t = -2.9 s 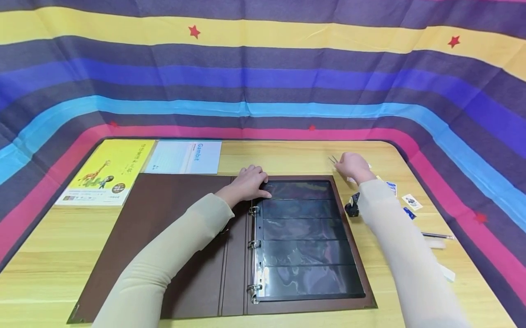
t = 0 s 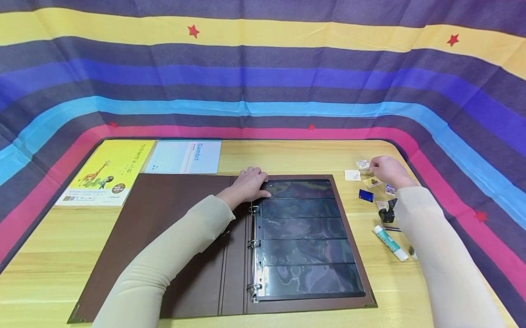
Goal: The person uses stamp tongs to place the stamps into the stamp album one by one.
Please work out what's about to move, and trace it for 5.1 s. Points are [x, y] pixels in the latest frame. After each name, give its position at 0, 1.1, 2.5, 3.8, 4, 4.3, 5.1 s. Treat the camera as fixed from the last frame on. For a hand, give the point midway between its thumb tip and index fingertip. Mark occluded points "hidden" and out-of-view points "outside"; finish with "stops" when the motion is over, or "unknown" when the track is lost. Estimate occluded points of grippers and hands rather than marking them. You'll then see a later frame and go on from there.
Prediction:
metal stamp tongs: [367, 171] [353, 162] [299, 164] [287, 176] [286, 176] [284, 178] [341, 153]
pale pinkish-white stamp: [353, 175] [337, 166] [284, 170] [279, 186] [278, 187] stops
right hand: [376, 169] [360, 160] [303, 164] [289, 175] [286, 176] [285, 178] [345, 153]

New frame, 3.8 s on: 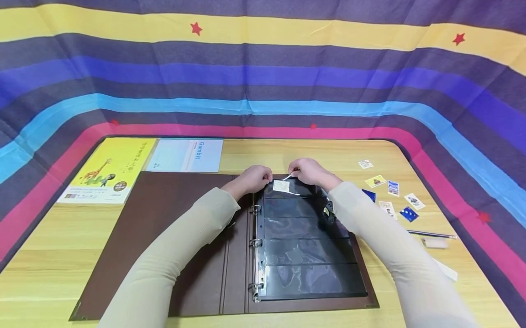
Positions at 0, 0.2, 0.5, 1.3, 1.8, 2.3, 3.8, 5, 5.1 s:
metal stamp tongs: [289, 176] [288, 176] [286, 178] [344, 152] [380, 167] [377, 170] [367, 170] [362, 165] [364, 163]
white stamp with small markings: [365, 164] [365, 164] [365, 164] [365, 164] [365, 164] [365, 166] [357, 172] stops
right hand: [292, 174] [288, 175] [287, 178] [348, 153] [386, 170] [385, 174] [377, 173] [372, 166] [373, 163]

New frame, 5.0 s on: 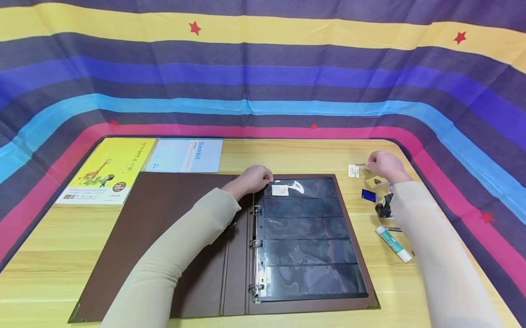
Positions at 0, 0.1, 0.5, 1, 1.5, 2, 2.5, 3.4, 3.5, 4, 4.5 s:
metal stamp tongs: [362, 165] [365, 162] [351, 150] [309, 164] [309, 177] [310, 178] [335, 160] [385, 195] [385, 196] [373, 191] [370, 190]
white stamp with small markings: [353, 171] [355, 169] [339, 156] [300, 172] [300, 188] stops
right hand: [373, 166] [374, 163] [358, 150] [316, 164] [312, 176] [313, 177] [341, 161] [395, 197] [395, 199] [381, 193] [379, 191]

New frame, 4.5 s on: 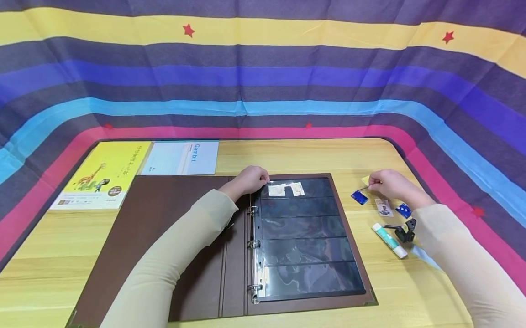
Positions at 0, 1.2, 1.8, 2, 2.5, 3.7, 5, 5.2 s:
metal stamp tongs: [365, 189] [321, 170] [326, 173] [323, 174] [327, 177] [378, 186] [395, 195] [394, 192]
plain dark blue stamp: [359, 197] [310, 177] [317, 185] stops
left hand: [264, 183] [264, 183] [264, 183] [264, 183] [264, 183] [266, 205] [263, 202] [262, 202]
right hand: [373, 189] [328, 169] [333, 172] [329, 172] [332, 174] [386, 187] [405, 197] [404, 193]

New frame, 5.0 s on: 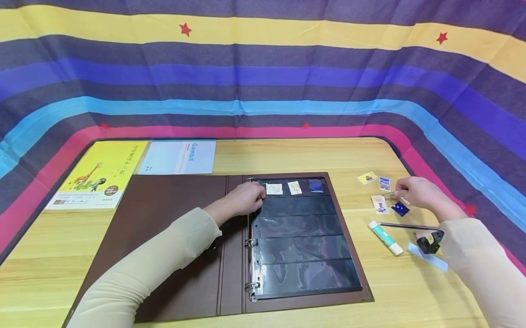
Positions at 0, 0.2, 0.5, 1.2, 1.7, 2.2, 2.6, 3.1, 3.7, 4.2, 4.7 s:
metal stamp tongs: [390, 194] [389, 190] [386, 178] [303, 170] [286, 189] [285, 194] [286, 189] [346, 171] [403, 199] [407, 206] [394, 199]
cream stamp with a figure: [380, 204] [377, 202] [369, 188] [289, 181] [275, 202] [274, 206] stops
blue stamp with white dots: [400, 209] [400, 209] [400, 209] [400, 209] [400, 209] [400, 209] [400, 209] [400, 209] [400, 209] [396, 207] [383, 201]
right hand: [400, 195] [399, 192] [395, 178] [310, 170] [290, 188] [289, 192] [290, 189] [353, 173] [411, 204] [412, 210] [401, 203]

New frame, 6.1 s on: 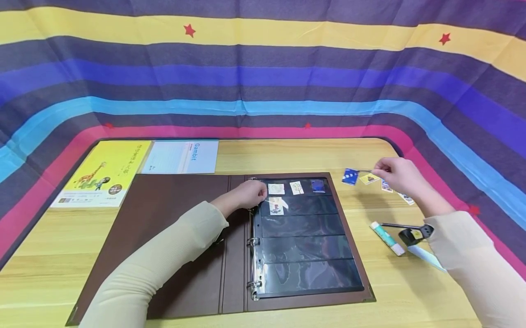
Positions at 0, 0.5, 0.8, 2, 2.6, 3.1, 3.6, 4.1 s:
metal stamp tongs: [367, 171] [311, 176] [305, 182] [303, 189] [302, 193] [318, 184] [376, 174] [382, 172]
blue stamp with white dots: [350, 177] [298, 186] [294, 192] [292, 199] [293, 204] stops
right hand: [376, 173] [318, 176] [311, 182] [308, 188] [309, 193] [324, 183] [384, 175] [390, 174]

